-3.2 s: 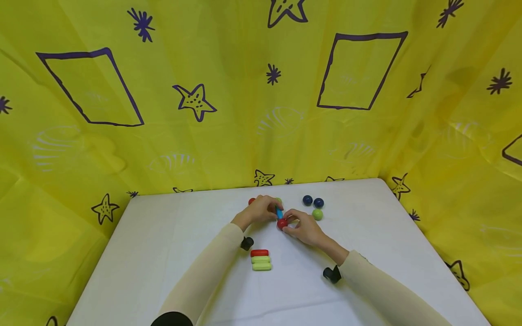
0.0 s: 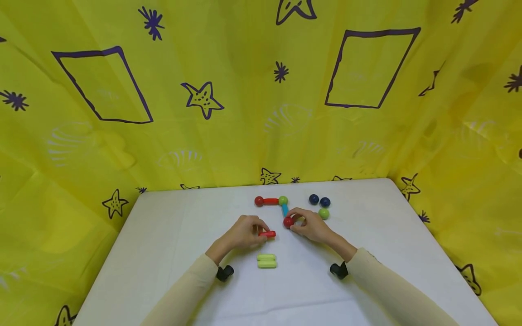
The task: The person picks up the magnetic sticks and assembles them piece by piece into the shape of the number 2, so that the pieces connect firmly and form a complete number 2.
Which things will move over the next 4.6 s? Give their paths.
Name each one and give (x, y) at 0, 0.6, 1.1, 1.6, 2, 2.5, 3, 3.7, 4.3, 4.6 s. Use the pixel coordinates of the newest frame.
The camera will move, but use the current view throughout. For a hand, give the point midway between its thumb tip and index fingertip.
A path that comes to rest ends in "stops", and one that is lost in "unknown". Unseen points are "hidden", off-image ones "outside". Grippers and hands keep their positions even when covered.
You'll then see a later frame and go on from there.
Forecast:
red, green and blue magnetic stick assembly: (285, 210) (285, 210) (285, 210) (285, 210) (285, 209) (285, 209) (286, 211) (295, 217) (302, 222) (305, 224)
red magnetic stick: (268, 235) (270, 224) (273, 222) (274, 222) (274, 222) (277, 223) (279, 224) (289, 230) (295, 236) (296, 239)
left hand: (272, 237) (275, 227) (278, 224) (278, 224) (279, 224) (281, 224) (282, 225) (292, 233) (298, 232) (301, 219)
right hand: (293, 224) (293, 224) (293, 224) (293, 224) (293, 224) (293, 224) (295, 225) (305, 231) (312, 237) (315, 239)

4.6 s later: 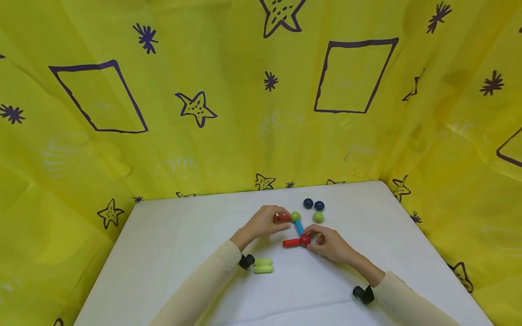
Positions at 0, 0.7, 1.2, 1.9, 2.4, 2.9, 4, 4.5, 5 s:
red, green and blue magnetic stick assembly: (299, 227) (301, 229) (303, 232) (303, 232) (302, 232) (301, 230) (299, 221) (297, 218) (293, 216)
red magnetic stick: (291, 243) (293, 245) (293, 244) (294, 244) (294, 245) (293, 244) (289, 235) (287, 231) (284, 229)
green magnetic ball: (318, 217) (318, 217) (318, 217) (317, 216) (313, 212) (307, 210) (269, 225) (269, 232) (270, 230)
left hand: (295, 223) (312, 212) (321, 216) (322, 217) (318, 214) (311, 212) (274, 226) (273, 234) (275, 232)
right hand: (310, 242) (311, 244) (311, 244) (312, 244) (311, 244) (311, 244) (307, 235) (305, 232) (302, 229)

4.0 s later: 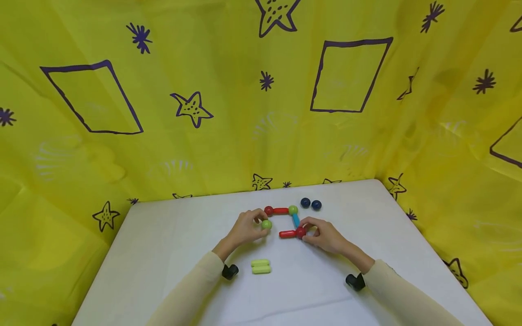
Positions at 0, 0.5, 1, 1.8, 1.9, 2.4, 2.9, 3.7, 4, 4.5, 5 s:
red, green and blue magnetic stick assembly: (296, 220) (295, 217) (291, 216) (289, 214) (288, 214) (283, 207) stops
red magnetic stick: (287, 235) (285, 231) (282, 229) (281, 228) (279, 227) (275, 221) (274, 216) stops
left hand: (272, 226) (271, 234) (272, 232) (272, 231) (271, 230) (267, 223) (265, 218) stops
right hand: (305, 234) (303, 232) (300, 229) (297, 227) (296, 226) (292, 219) (290, 215) (284, 222) (274, 235) (263, 255) (260, 263)

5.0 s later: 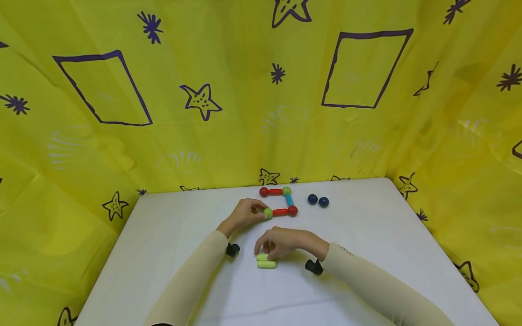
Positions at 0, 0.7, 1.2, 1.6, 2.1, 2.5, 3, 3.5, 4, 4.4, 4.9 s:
yellow-green magnetic stick: (264, 257) (265, 251) (274, 242) (282, 236) (285, 236) (281, 233) (275, 227) (273, 225) stops
right hand: (266, 259) (268, 253) (277, 242) (285, 237) (288, 236) (284, 232) (278, 224) (277, 223) stops

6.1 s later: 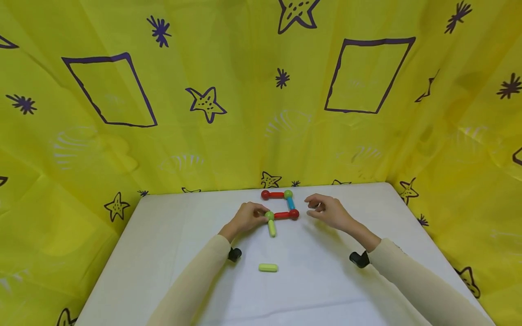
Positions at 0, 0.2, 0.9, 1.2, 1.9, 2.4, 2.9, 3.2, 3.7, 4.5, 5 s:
dark blue magnetic ball: (325, 206) (325, 206) (324, 206) (325, 206) (325, 205) (325, 206) (325, 205) (319, 206) (303, 215) (279, 236) (276, 240)
right hand: (310, 209) (317, 206) (329, 203) (329, 204) (329, 206) (329, 206) (329, 206) (324, 208) (308, 217) (284, 238) (279, 242)

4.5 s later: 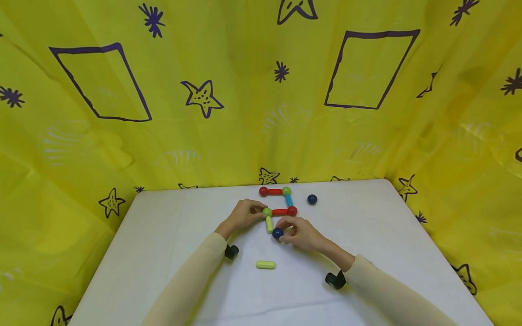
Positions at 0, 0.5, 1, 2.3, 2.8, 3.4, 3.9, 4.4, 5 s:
yellow-green magnetic stick: (265, 264) (265, 264) (265, 264) (265, 264) (265, 264) (265, 264) (265, 264) (266, 264) (273, 255)
right hand: (282, 235) (277, 239) (274, 238) (277, 241) (271, 256) (266, 265) (266, 267) (267, 266) (276, 257)

